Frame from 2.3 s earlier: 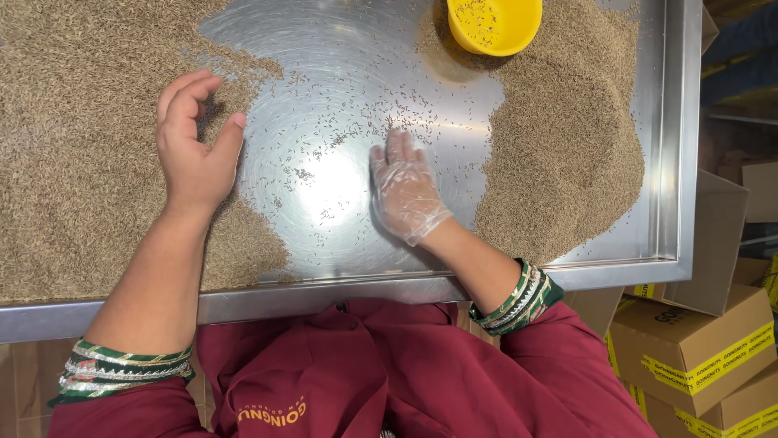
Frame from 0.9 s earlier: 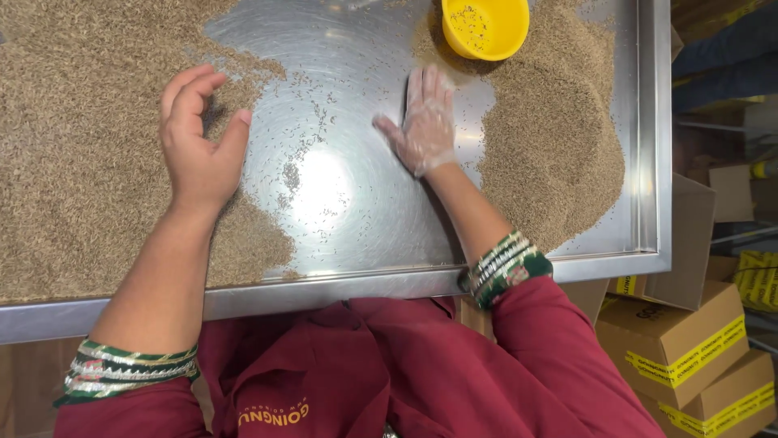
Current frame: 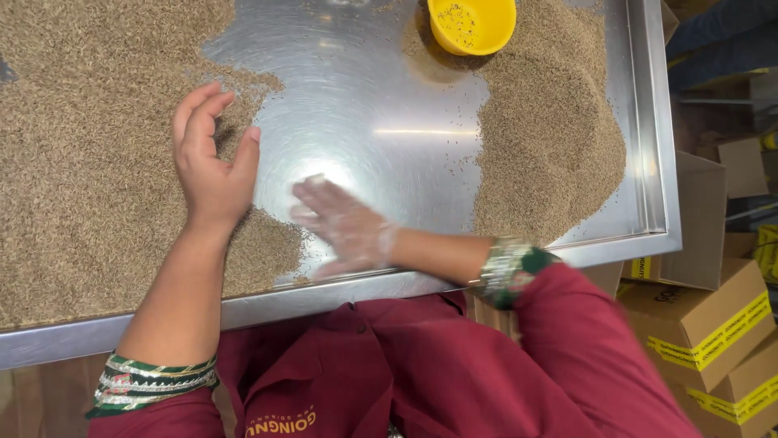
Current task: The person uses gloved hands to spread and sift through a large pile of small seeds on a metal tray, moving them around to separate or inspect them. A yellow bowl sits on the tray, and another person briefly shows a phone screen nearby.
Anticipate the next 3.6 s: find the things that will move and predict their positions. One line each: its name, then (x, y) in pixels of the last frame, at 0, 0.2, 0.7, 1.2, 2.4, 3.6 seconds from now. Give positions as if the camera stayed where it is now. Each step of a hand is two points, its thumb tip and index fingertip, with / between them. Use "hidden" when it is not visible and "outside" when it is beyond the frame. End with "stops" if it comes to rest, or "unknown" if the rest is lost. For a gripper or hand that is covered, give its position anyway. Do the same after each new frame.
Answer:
small brown seeds: (292, 219) (252, 216) (536, 107) (547, 101) (360, 156) (366, 157)
right hand: (314, 279)/(286, 214) (263, 271)/(235, 191) (451, 112)/(493, 75) (534, 118)/(521, 105) (425, 131)/(415, 109) (362, 268)/(378, 250)

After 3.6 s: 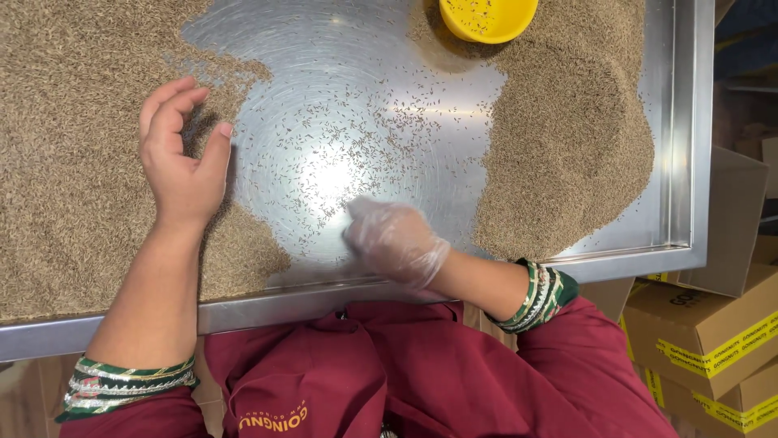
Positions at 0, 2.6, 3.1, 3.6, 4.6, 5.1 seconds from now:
small brown seeds: (359, 152) (342, 144) (343, 145) (343, 139) (337, 140) (330, 140)
right hand: (350, 269)/(369, 250) (385, 199)/(379, 185) (341, 209)/(341, 219) (337, 221)/(336, 186) (366, 181)/(353, 172) (363, 164)/(371, 146)

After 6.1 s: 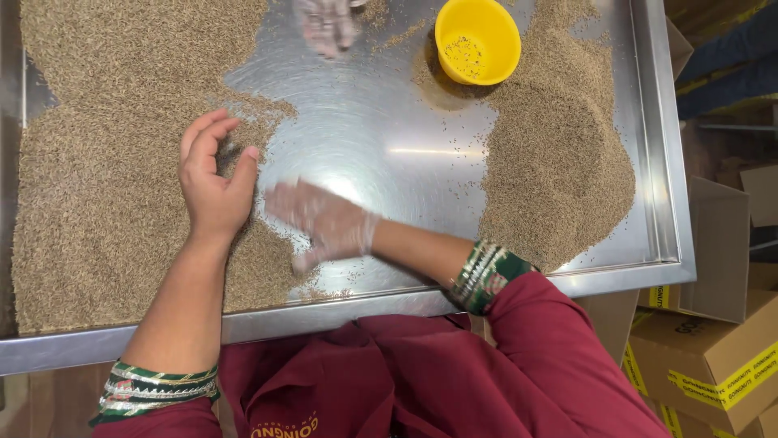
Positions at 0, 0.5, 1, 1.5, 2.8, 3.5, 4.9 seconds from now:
small brown seeds: (274, 225) (301, 248) (274, 253) (538, 134) (456, 132) (413, 160) (410, 157)
left hand: (248, 147)/(237, 121) (260, 151)/(246, 123) (250, 147)/(239, 121) (264, 149)/(251, 123) (259, 146)/(247, 122) (261, 147)/(247, 121) (268, 154)/(257, 128)
right hand: (294, 265)/(267, 199) (345, 293)/(314, 227) (318, 201)/(325, 137) (468, 167)/(504, 127) (446, 123)/(435, 129) (560, 107)/(554, 105) (520, 115)/(500, 112)

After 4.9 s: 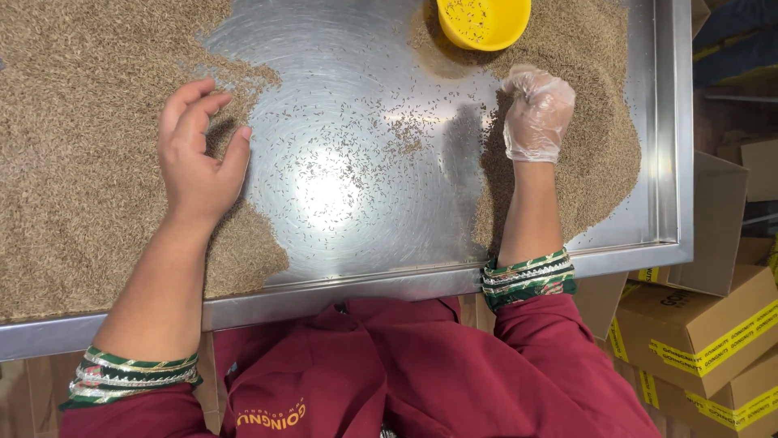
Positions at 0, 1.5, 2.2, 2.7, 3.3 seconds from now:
small brown seeds: (401, 136) (390, 145) (381, 146) (372, 152) (364, 162)
right hand: (527, 91)/(505, 87) (364, 221)/(359, 209) (323, 289)/(296, 240) (332, 299)/(300, 243) (346, 240)/(338, 179)

